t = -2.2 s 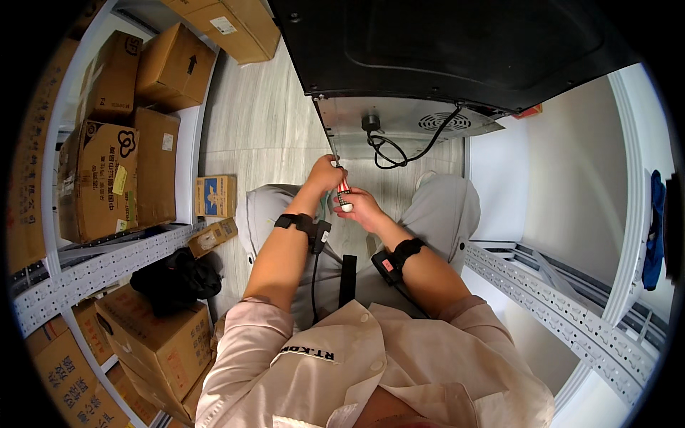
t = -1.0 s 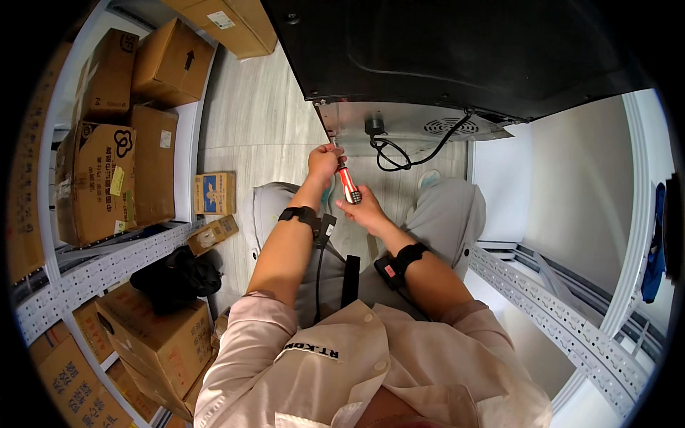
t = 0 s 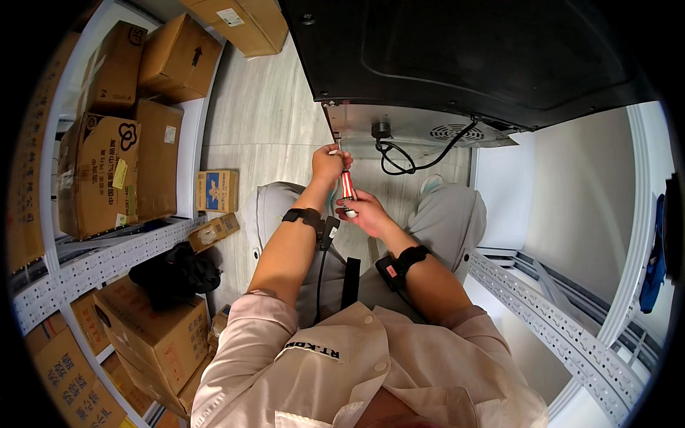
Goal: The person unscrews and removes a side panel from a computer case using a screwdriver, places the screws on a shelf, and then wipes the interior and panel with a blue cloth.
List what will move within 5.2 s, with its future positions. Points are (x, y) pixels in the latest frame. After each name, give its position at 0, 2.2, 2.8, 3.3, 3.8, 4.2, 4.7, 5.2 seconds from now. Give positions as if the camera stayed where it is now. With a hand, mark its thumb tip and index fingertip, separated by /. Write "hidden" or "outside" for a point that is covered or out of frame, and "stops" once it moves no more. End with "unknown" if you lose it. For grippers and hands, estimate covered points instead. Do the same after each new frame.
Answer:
small silver screw: hidden hidden hidden hidden hidden hidden (427, 225) (488, 354)
left hand: (341, 149)/(341, 147) (342, 145)/(345, 151) (344, 144)/(343, 150) (342, 145)/(344, 150) (351, 151)/(353, 154) (343, 139)/(348, 141) (425, 240)/(419, 236) (479, 347)/(470, 343)
right hand: (344, 200)/(343, 195) (354, 191)/(355, 188) (351, 193)/(358, 184) (345, 200)/(348, 187) (345, 209)/(348, 191) (335, 214)/(330, 191) (393, 257)/(396, 216) (493, 365)/(497, 366)

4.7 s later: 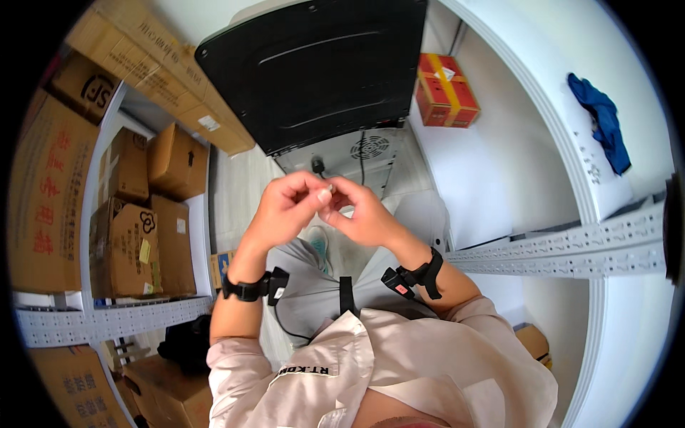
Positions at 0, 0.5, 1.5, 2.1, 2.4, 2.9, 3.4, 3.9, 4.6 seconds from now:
red and white striped screwdriver: hidden hidden hidden hidden hidden hidden hidden (389, 224) (408, 214)
small silver screw: (331, 188) (407, 246) hidden (596, 183) (597, 182) (596, 182) hidden hidden hidden
left hand: (324, 190)/(325, 193) (401, 247)/(397, 251) (423, 198)/(424, 201) (461, 207)/(462, 210) (458, 206)/(458, 209) (431, 200)/(432, 203) (418, 188)/(421, 191) (372, 154)/(386, 156) (375, 177)/(377, 183)
right hand: (323, 219)/(317, 194) (415, 251)/(414, 246) (596, 199)/(596, 197) (596, 195)/(594, 194) (595, 195)/(595, 193) (592, 196)/(602, 194) (505, 195)/(514, 173) (380, 260)/(384, 231) (417, 244)/(419, 230)

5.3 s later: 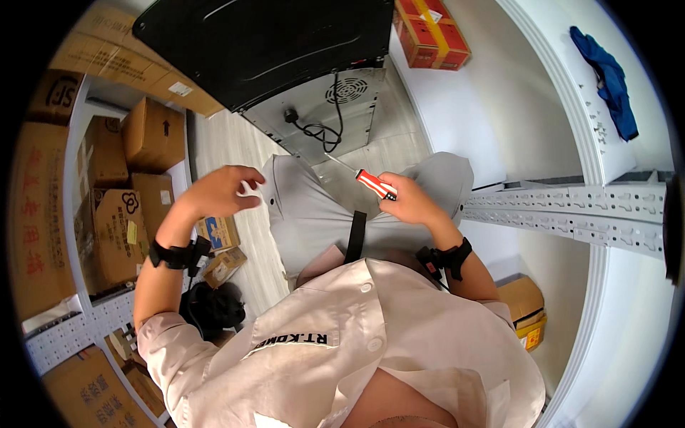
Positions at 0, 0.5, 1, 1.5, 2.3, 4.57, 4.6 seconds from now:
red and white striped screwdriver: (366, 179) (342, 179) (339, 184) (373, 164) (375, 154) stops
left hand: (260, 199)/(263, 183) (327, 169)/(329, 171) (336, 172)/(333, 170) (381, 166)/(369, 159) (382, 158)/(370, 151) (386, 155)/(379, 155) (387, 153)/(380, 154)
right hand: (384, 202)/(379, 190) (350, 195)/(349, 192) (342, 201)/(342, 196) (374, 182)/(372, 177) (377, 165)/(385, 169) (378, 162)/(393, 162) (377, 162)/(392, 162)

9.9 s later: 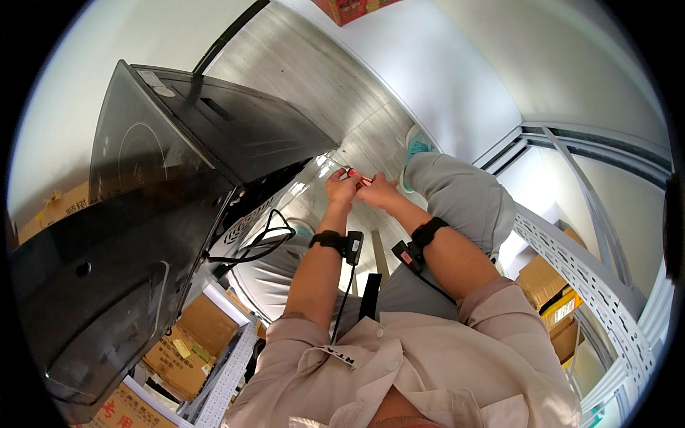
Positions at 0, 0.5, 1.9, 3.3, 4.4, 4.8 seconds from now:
red and white striped screwdriver: (353, 173) (353, 173) (353, 176) (362, 182) (537, 361) (539, 290)
left hand: (358, 171)/(349, 170) (362, 170)/(353, 171) (328, 153)/(330, 155) (337, 164)/(334, 161) (595, 398)/(599, 388) unknown
right hand: (359, 196)/(380, 181) (358, 198)/(379, 183) (355, 202)/(375, 185) (353, 191)/(362, 182) (493, 337)/(502, 318) (515, 313)/(523, 290)

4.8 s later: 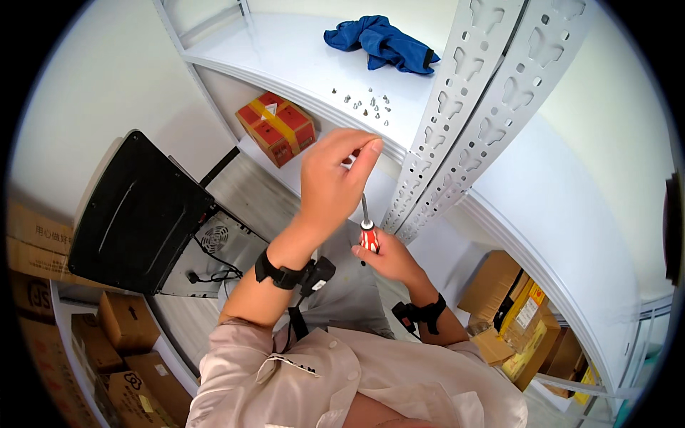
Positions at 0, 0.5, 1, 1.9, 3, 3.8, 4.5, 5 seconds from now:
red and white striped screwdriver: (368, 232) (370, 242) (365, 245) (365, 251) stops
left hand: (379, 146)/(377, 142) (399, 132)/(397, 128) (400, 132)/(399, 124) (400, 132)/(400, 124) (396, 119)/(401, 113) (400, 125)/(398, 119) (398, 129)/(394, 120) (400, 136)/(395, 119)
right hand: (355, 249)/(363, 242) (357, 257)/(361, 244) (354, 259)/(360, 247) (355, 265)/(364, 257) stops

